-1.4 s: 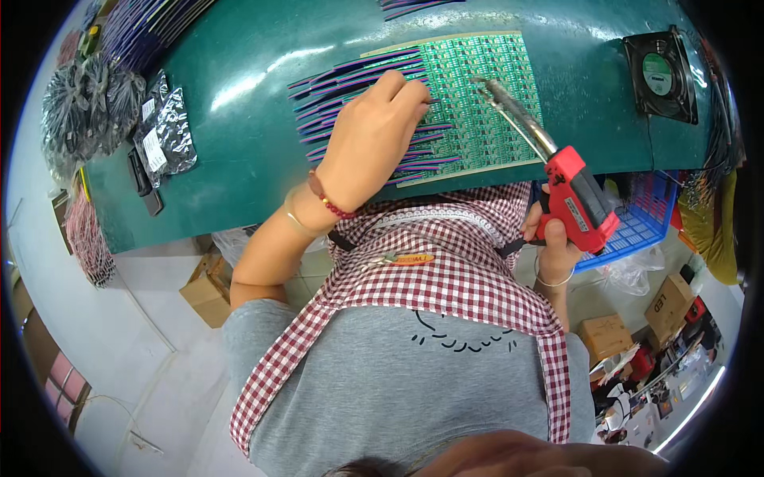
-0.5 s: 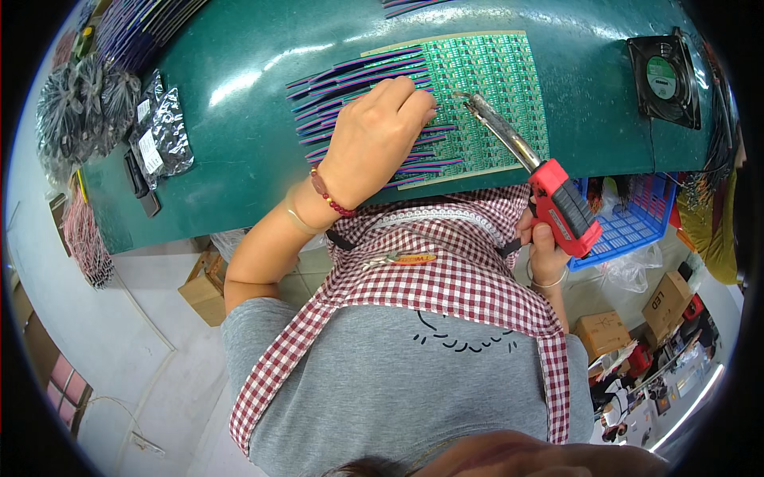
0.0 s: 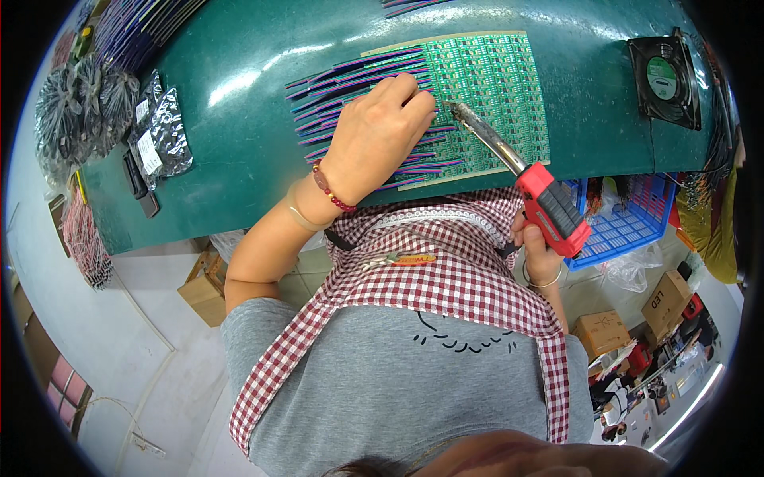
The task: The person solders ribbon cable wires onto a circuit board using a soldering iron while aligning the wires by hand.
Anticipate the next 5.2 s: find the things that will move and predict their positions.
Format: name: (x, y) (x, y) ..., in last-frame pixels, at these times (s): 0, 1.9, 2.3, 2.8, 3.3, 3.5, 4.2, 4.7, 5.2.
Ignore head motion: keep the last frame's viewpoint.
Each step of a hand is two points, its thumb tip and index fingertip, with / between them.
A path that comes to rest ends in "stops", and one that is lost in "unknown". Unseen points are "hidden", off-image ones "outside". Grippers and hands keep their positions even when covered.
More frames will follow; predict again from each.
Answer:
red and black soldering gun: (538, 188) (536, 196) (540, 197) (544, 198) (538, 201) (558, 198) (720, 229) (714, 214) (554, 202)

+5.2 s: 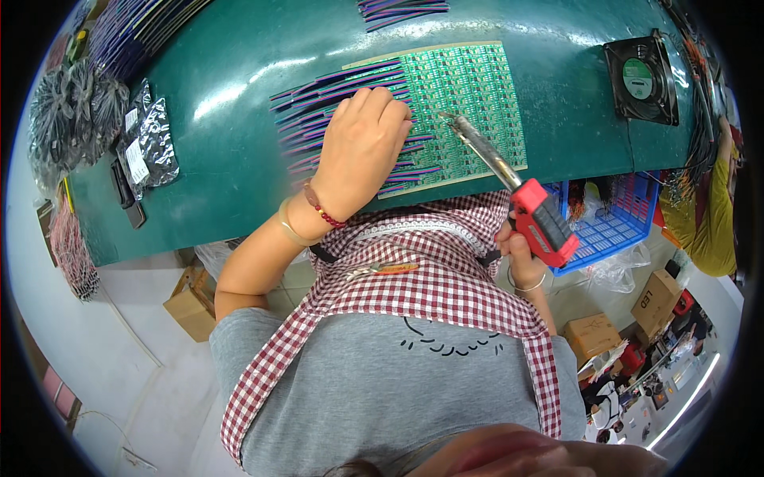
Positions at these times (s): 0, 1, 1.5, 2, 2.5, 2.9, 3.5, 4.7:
red and black soldering gun: (531, 202) (511, 204) (519, 202) (532, 199) (553, 201) (549, 204) (516, 196) (543, 199)
right hand: (513, 238)/(512, 207) (488, 238)/(490, 226) (492, 235)/(493, 223) (506, 229)/(500, 232) (528, 232)/(528, 196) (524, 235)/(524, 202) (493, 232)/(490, 226) (518, 231)/(520, 198)

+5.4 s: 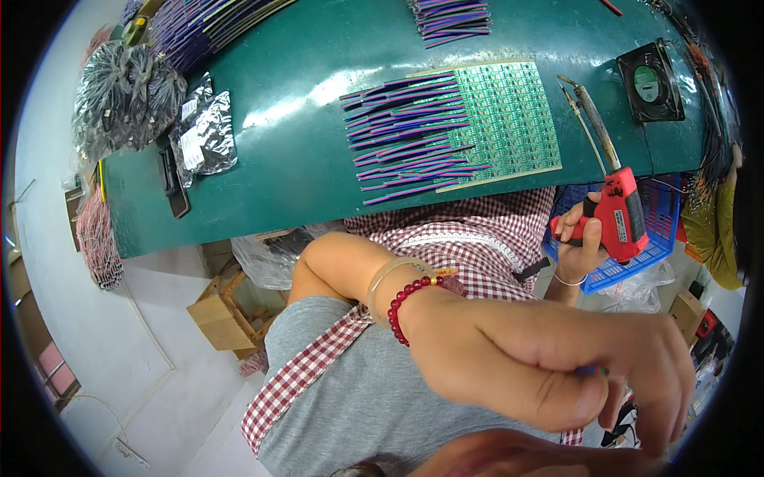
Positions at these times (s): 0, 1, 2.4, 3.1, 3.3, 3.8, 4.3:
red and black soldering gun: (618, 193) (629, 179) (560, 199) (563, 214) (555, 216) stops
purple, blue and black ribbon wires: (587, 371) (472, 460) (465, 132) stops
left hand: (605, 408)/(617, 444) outside (456, 144)/(459, 138) stops
right hand: (594, 220)/(594, 190) (610, 203)/(600, 175) (550, 237)/(543, 212) (540, 248)/(538, 239) (536, 249)/(535, 238) (532, 252)/(532, 241) (532, 253)/(532, 245)

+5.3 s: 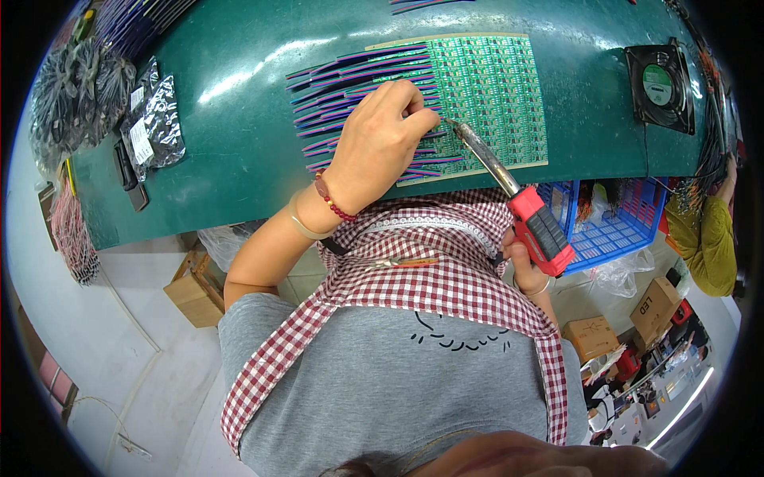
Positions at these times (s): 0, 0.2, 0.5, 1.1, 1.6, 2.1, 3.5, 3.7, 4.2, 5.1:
red and black soldering gun: (529, 209) (537, 213) (539, 209) (554, 212) (533, 210) (538, 214) (530, 216) stops
right hand: (505, 245)/(506, 235) (508, 245)/(508, 236) (514, 244)/(509, 234) (530, 248)/(530, 211) (513, 244)/(509, 234) (509, 247)/(507, 240) (509, 252)/(504, 244) (509, 251)/(505, 237) stops

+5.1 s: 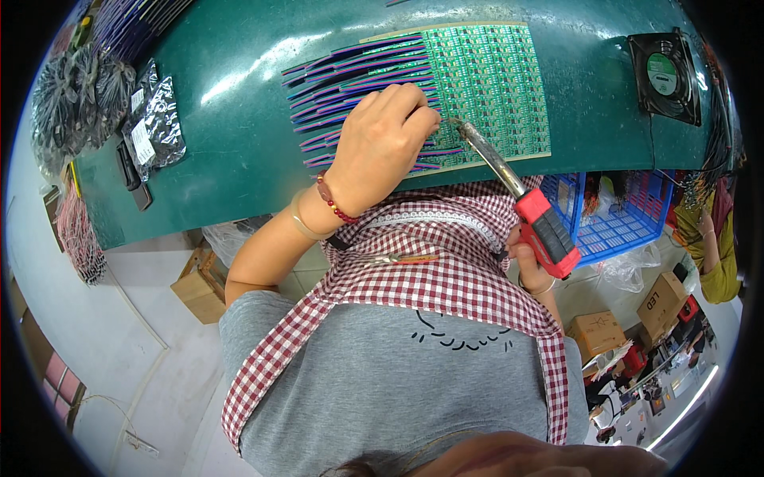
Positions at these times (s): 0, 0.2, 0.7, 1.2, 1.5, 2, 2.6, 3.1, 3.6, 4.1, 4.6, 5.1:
red and black soldering gun: (535, 211) (535, 215) (541, 215) (551, 210) (557, 213) (544, 214) (534, 213) (541, 217) (535, 214) (549, 218) (535, 212) (547, 214)
left hand: (428, 128)/(429, 120) (428, 128)/(429, 120) (429, 129)/(428, 122) (422, 146)/(420, 140) (428, 134)/(426, 129) stops
right hand: (513, 248)/(512, 227) (511, 248)/(511, 239) (515, 247)/(512, 240) (525, 240)/(519, 232) (530, 242)/(522, 234) (515, 247)/(513, 241) (509, 249)/(508, 239) (515, 250)/(510, 243) (515, 253)/(509, 236) (534, 257)/(514, 238) (513, 249)/(509, 240) (526, 255)/(521, 223)

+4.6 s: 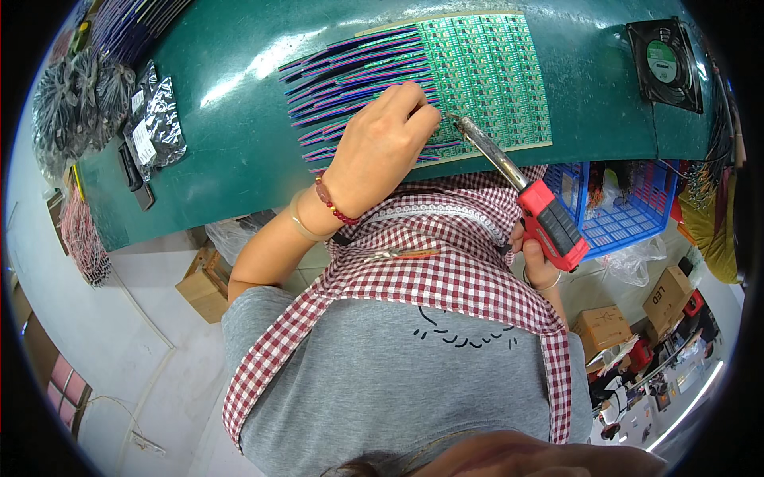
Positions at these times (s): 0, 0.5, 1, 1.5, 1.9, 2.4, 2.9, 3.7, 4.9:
red and black soldering gun: (538, 204) (551, 206) (539, 206) (539, 202) (543, 205) (563, 202) (720, 230) (635, 206) (555, 207)
right hand: (517, 241)/(513, 233) (530, 248)/(525, 215) (516, 243)/(514, 233) (516, 241)/(515, 230) (520, 242)/(518, 232) (537, 242)/(530, 222) (706, 241)/(705, 207) (611, 242)/(608, 195) (531, 243)/(527, 232)

